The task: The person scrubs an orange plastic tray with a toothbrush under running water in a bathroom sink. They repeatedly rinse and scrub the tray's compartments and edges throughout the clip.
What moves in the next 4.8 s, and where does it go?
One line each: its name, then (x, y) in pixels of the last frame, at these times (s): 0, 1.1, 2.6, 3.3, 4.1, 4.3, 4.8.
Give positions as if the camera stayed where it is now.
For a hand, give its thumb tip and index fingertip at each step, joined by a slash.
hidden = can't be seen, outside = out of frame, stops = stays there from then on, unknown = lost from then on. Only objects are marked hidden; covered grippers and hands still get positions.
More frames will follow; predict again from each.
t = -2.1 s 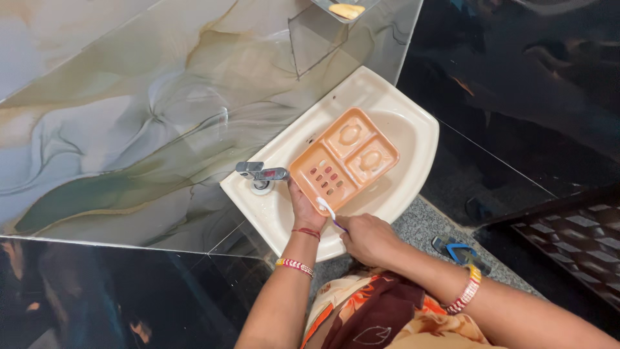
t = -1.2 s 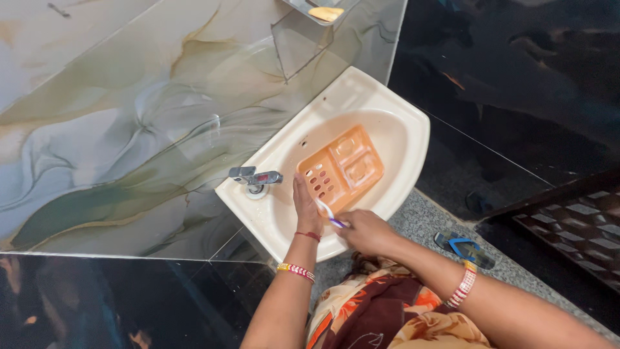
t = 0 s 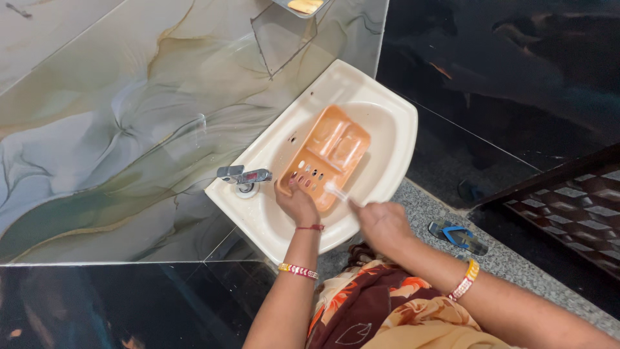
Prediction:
orange plastic soap tray: (325, 161) (350, 133) (313, 143) (326, 143) (354, 155) (360, 156) (367, 159)
white and purple toothbrush: (349, 201) (400, 194) (371, 165) (356, 197) (369, 195) (366, 199) (370, 175)
left hand: (291, 178)/(289, 173) (328, 181)/(303, 162) (317, 178)/(309, 159) (293, 164)/(311, 149) (329, 144)/(338, 152) (338, 144)/(343, 153) (343, 147)/(347, 157)
right hand: (365, 220)/(349, 201) (379, 175)/(377, 168) (382, 188)/(371, 172) (381, 217)/(366, 200) (400, 202)/(375, 190) (387, 212)/(370, 199) (383, 198)/(373, 182)

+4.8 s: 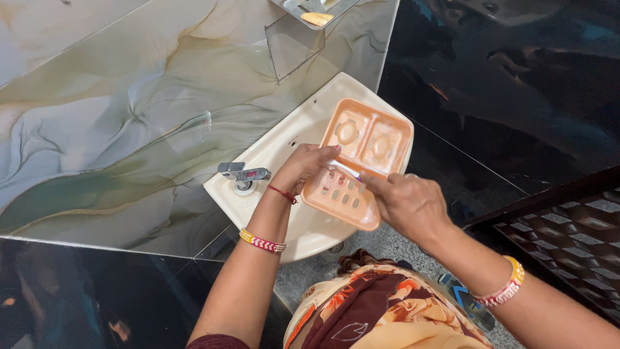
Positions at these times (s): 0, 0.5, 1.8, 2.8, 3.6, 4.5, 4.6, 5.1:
orange plastic soap tray: (358, 164) (355, 166) (346, 161) (346, 164) stops
white and purple toothbrush: (358, 176) (348, 213) (355, 209) (351, 193) (359, 194) (355, 196) (345, 188) (349, 197)
left hand: (337, 151)/(340, 161) (333, 151)/(337, 160) (326, 144)/(328, 157) (331, 145)/(323, 161) (325, 144)/(321, 159) stops
right hand: (370, 199)/(361, 183) (376, 224)/(355, 208) (379, 223)/(360, 207) (378, 210)/(360, 194) (384, 211)/(364, 195) (377, 212)/(359, 196) (373, 206)/(353, 191) (374, 208)/(355, 195)

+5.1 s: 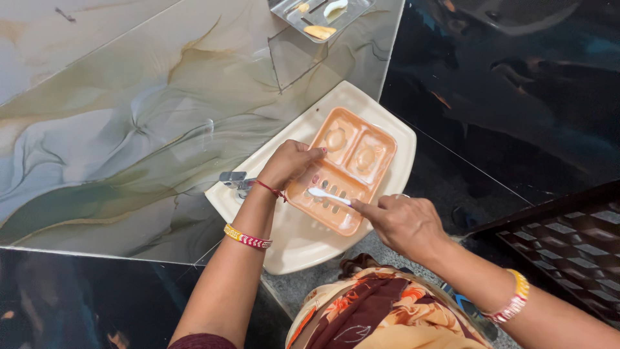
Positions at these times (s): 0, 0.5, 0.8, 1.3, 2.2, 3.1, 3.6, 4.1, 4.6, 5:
orange plastic soap tray: (342, 171) (340, 167) (341, 167) (342, 168) (332, 166) (309, 134) (299, 133) (294, 127) (288, 124) (291, 135)
white and purple toothbrush: (349, 203) (359, 191) (357, 198) (356, 186) (373, 193) (339, 203) (352, 183) (349, 181) (319, 198) (344, 160)
left hand: (325, 150)/(319, 168) (322, 148)/(317, 165) (322, 148)/(317, 167) (322, 148)/(321, 166) (311, 151)/(308, 171) (301, 149)/(297, 148) (291, 149)/(288, 152) (288, 147)/(283, 149) (284, 145)/(278, 153) (281, 141)/(271, 149)
right hand: (374, 214)/(354, 201) (379, 213)/(363, 198) (377, 213)/(361, 200) (371, 202)/(359, 188) (399, 212)/(378, 192) (361, 225)/(344, 202) (370, 200)/(356, 184) (366, 203)/(350, 186) (338, 215)/(324, 197) (369, 167)/(344, 155)

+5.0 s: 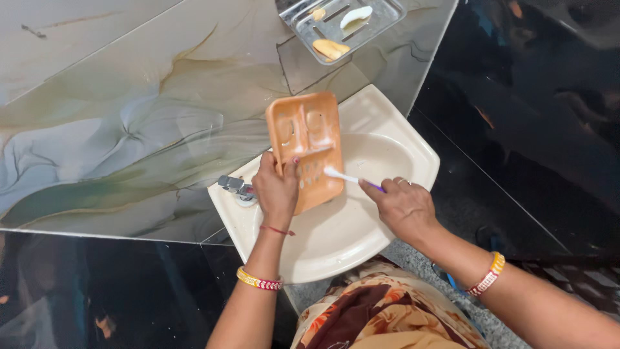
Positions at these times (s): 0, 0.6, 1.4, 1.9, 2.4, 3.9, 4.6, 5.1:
orange plastic soap tray: (306, 151) (311, 152) (329, 165) (297, 169) (308, 164) (308, 179) stops
white and purple toothbrush: (360, 182) (358, 195) (378, 130) (364, 179) (322, 198) (336, 180) (323, 197) (339, 172)
left hand: (295, 157)/(284, 164) (297, 155)/(287, 161) (256, 161)/(266, 145) (305, 193)/(294, 180) (304, 186)/(297, 178) (304, 193)/(296, 187) stops
right hand: (386, 194)/(361, 177) (385, 198)/(363, 191) (370, 151)/(369, 150) (364, 176)/(359, 187) (344, 206)/(326, 196) (350, 184)/(337, 180) (340, 202)/(328, 197) (359, 183)/(342, 173)

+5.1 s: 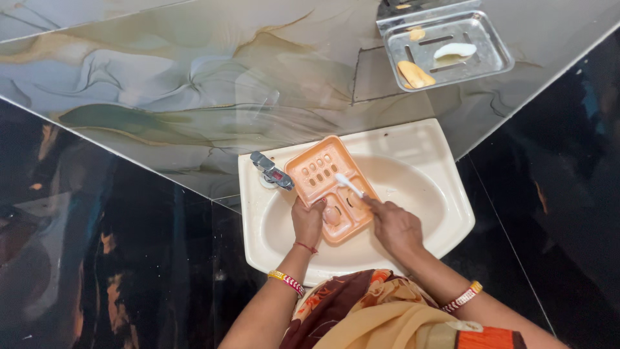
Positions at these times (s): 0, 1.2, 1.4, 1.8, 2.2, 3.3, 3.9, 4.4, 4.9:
orange plastic soap tray: (332, 189) (338, 185) (339, 185) (338, 186) (336, 190) (356, 186) (334, 170) (322, 177) (328, 177)
white and purple toothbrush: (361, 195) (344, 207) (365, 197) (371, 194) (379, 198) (385, 239) (354, 243) (391, 230) (372, 242)
left hand: (323, 199)/(320, 190) (325, 202)/(316, 194) (324, 203)/(316, 195) (324, 202)/(315, 196) (321, 199)/(314, 195) (328, 188)/(328, 194) (307, 196)/(331, 178) (311, 193)/(325, 174) (315, 191)/(319, 181)
right hand: (375, 213)/(364, 197) (356, 220)/(347, 209) (378, 217)/(365, 199) (379, 210)/(369, 197) (388, 211)/(383, 198) (405, 264)/(389, 241) (374, 268)/(361, 244) (408, 260)/(395, 234) (390, 271)/(377, 246)

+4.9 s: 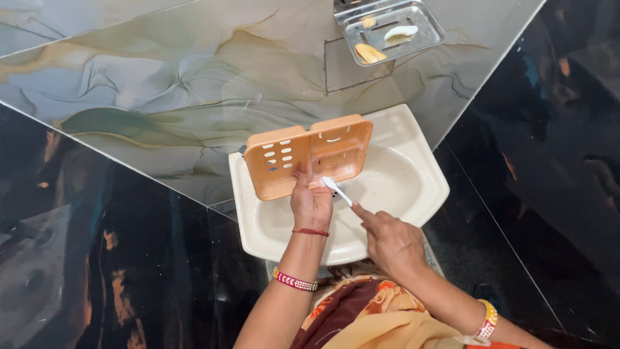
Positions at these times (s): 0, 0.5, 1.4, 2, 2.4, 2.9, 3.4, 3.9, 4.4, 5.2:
orange plastic soap tray: (308, 156) (312, 156) (325, 147) (348, 169) (335, 156) (319, 163) (324, 168) (331, 181) (332, 187) (324, 143)
white and purple toothbrush: (351, 204) (363, 198) (356, 205) (390, 165) (367, 180) (340, 184) (339, 187) (355, 178) (361, 177) (331, 201)
left hand: (298, 170)/(300, 161) (300, 169)/(300, 159) (301, 164)/(303, 160) (323, 154)/(324, 152) (328, 187)/(304, 164) (283, 165)/(285, 156) (292, 159)/(291, 156) (305, 147)/(304, 148) (298, 147)/(298, 148) (283, 162)/(290, 163)
right hand: (370, 227)/(356, 207) (378, 220)/(366, 201) (382, 228)/(361, 205) (367, 181)/(371, 179) (349, 180)/(347, 182) (357, 198)/(345, 182) (359, 206)/(341, 189) (376, 192)/(360, 181) (377, 192)/(363, 181) (345, 216)/(338, 202)

